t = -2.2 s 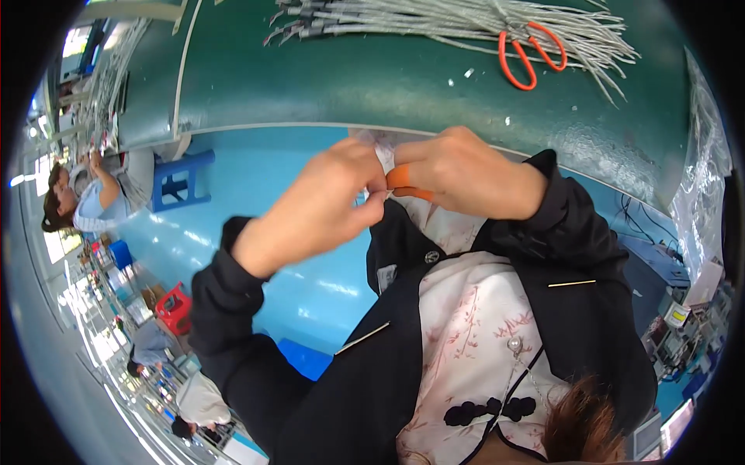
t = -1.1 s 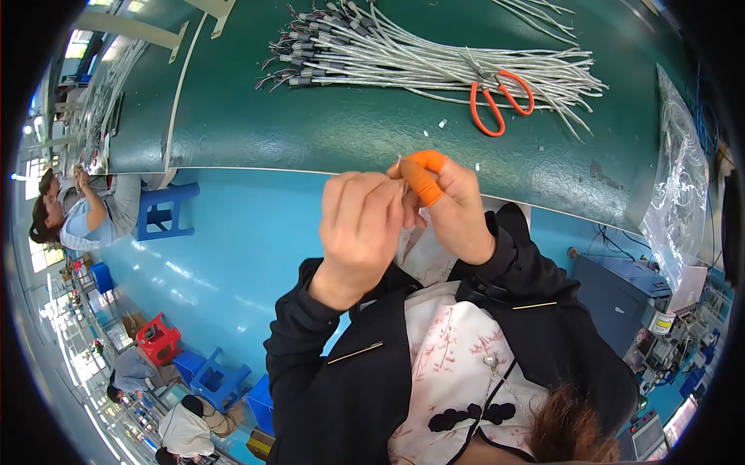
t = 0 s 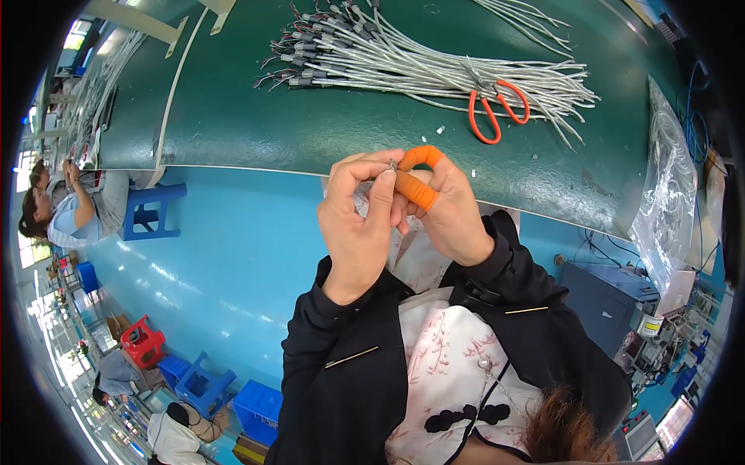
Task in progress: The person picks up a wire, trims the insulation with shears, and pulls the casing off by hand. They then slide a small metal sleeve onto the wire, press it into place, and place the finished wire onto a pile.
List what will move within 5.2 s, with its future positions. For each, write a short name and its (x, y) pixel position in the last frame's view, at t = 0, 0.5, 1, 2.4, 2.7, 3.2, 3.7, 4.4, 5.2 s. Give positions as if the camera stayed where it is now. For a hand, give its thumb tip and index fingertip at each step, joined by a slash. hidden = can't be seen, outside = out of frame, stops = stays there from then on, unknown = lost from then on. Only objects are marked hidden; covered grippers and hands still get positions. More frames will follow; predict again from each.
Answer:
grey braided cable: (404, 242) (407, 231) (412, 197) (403, 230) (417, 226) (416, 240) (413, 237) (418, 222) (399, 189)
left hand: (386, 175)/(386, 174) (389, 180)/(386, 175) (399, 187)/(402, 187) (394, 178)/(401, 175) (413, 187)/(417, 182) (420, 187)/(427, 179) (417, 181)/(426, 176) (411, 186)/(415, 183) (392, 191)/(396, 184)
right hand: (399, 177)/(394, 170) (424, 172)/(409, 157) (431, 185)/(419, 176) (434, 187)/(415, 166) (444, 176)/(426, 161) (457, 170)/(425, 181) (450, 164)/(421, 177) (436, 194)/(435, 173) (463, 181)/(452, 176)

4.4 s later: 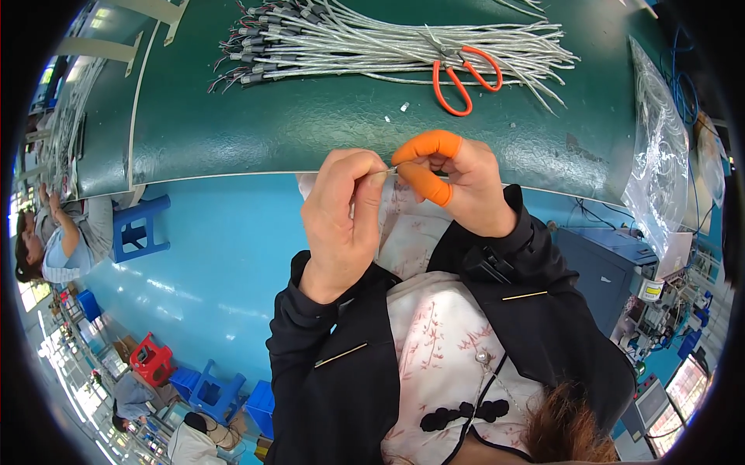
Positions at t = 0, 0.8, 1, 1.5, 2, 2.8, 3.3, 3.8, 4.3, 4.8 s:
grey braided cable: (388, 209) (361, 176) (378, 180) (385, 228) (387, 214) (349, 164) (378, 163) (382, 211) (380, 213) (376, 221)
left hand: (375, 172)/(378, 167) (354, 180)/(356, 172) (360, 181)/(363, 174) (382, 185)/(384, 176) (375, 174)/(378, 166) (333, 163)/(333, 151) (363, 162)/(367, 156) (376, 167)/(377, 162) (365, 158)/(378, 157) (352, 162)/(358, 156)
right hand: (404, 176)/(400, 154) (433, 159)/(420, 155) (427, 159)/(414, 159) (405, 192)/(400, 180) (406, 168)/(403, 163) (471, 102)/(464, 98) (402, 165)/(390, 150) (397, 171)/(397, 158) (391, 164)/(391, 152) (384, 176)/(379, 169)

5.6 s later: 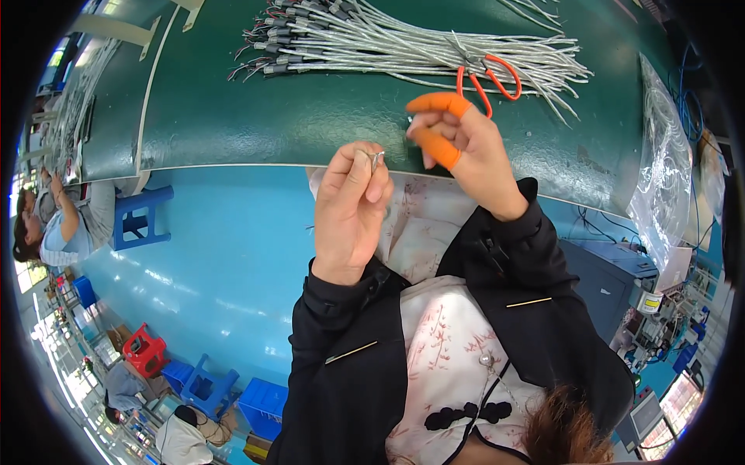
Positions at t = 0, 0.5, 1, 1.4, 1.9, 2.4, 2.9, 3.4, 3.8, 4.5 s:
grey braided cable: (376, 160) (384, 159) (391, 217) (372, 206) (386, 227) (389, 225) (372, 198) (370, 175) (358, 183) (384, 204)
left hand: (359, 156)/(371, 152) (369, 159)/(370, 154) (378, 183)/(375, 177) (350, 175)/(350, 157) (363, 185)/(362, 174) (370, 186)/(365, 172) (360, 206)/(359, 193) (363, 219)/(368, 222) (395, 246)/(398, 253) (359, 202)/(364, 191)
right hand: (419, 133)/(413, 119) (386, 170)/(380, 154) (391, 166)/(376, 166) (389, 173)/(374, 176) (386, 184)/(375, 172) (393, 176)/(383, 165) (387, 189)/(381, 174) (402, 222)/(383, 210) (412, 187)/(404, 176) (399, 202)/(390, 195)

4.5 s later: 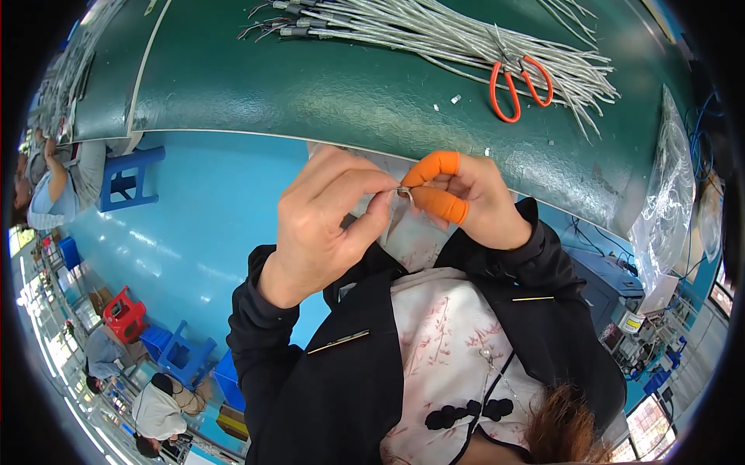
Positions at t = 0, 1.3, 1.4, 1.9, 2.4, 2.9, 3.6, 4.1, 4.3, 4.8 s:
grey braided cable: (402, 194) (398, 182) (398, 182) (409, 164) (410, 161) (404, 164) (394, 238) (391, 226) (417, 222) (400, 169)
left hand: (375, 189)/(384, 178) (383, 185)/(394, 170) (382, 184)/(392, 171) (388, 167)/(396, 158) (396, 173)/(392, 155) (390, 174)/(392, 160) (395, 157)/(401, 145) (408, 159)/(410, 149) (402, 172)/(404, 150) (383, 180)/(386, 164)
right hand: (417, 194)/(408, 185) (415, 184)/(416, 172) (414, 182)/(415, 170) (419, 169)/(423, 154) (417, 173)/(425, 157) (416, 170)/(426, 160) (434, 177)/(415, 191) (429, 171)/(408, 181) (426, 170)/(411, 169) (412, 174)/(417, 158)

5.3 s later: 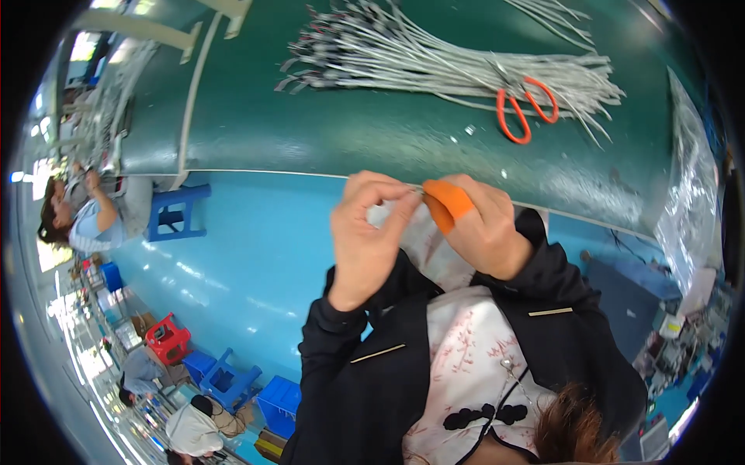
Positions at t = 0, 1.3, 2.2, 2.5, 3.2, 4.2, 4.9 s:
grey braided cable: (417, 189) (392, 186) (385, 258) (409, 213) (425, 232) outside outside
left hand: (412, 200)/(409, 195) (389, 219)/(389, 209) (381, 275)/(385, 269) (412, 236)/(415, 232) (417, 235)/(419, 226) outside (455, 80)/(460, 73)
right hand: (433, 197)/(434, 189) (410, 209)/(407, 199) (407, 272)/(402, 259) (435, 225)/(421, 236) (480, 185)/(464, 199) (644, 64)/(630, 54) (510, 124)/(525, 93)

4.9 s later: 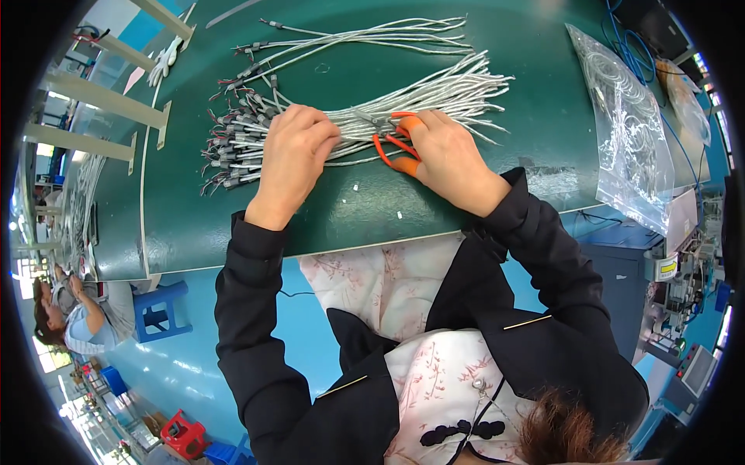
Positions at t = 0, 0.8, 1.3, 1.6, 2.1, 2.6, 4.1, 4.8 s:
orange-handled shears: (391, 131) (537, 175) (355, 233) (364, 275) (381, 248) (379, 258) (399, 269) (379, 293)
grey braided cable: hidden (279, 51) (331, 270) (355, 306) (353, 330) (367, 314) (353, 320) (355, 317)
left hand: (334, 140)/(336, 132) (206, 82)/(211, 68) (333, 332)/(331, 324) (296, 276)/(310, 262) (304, 283)/(300, 270) (346, 281)/(348, 271) (338, 277)/(352, 277) (341, 283)/(348, 284)
right hand: (402, 159)/(406, 124) (532, 174)/(509, 177) (343, 256)/(333, 238) (351, 300)/(343, 284) (358, 270)/(353, 250) (365, 274)/(358, 253) (386, 278)/(383, 255) (377, 319)/(378, 275)

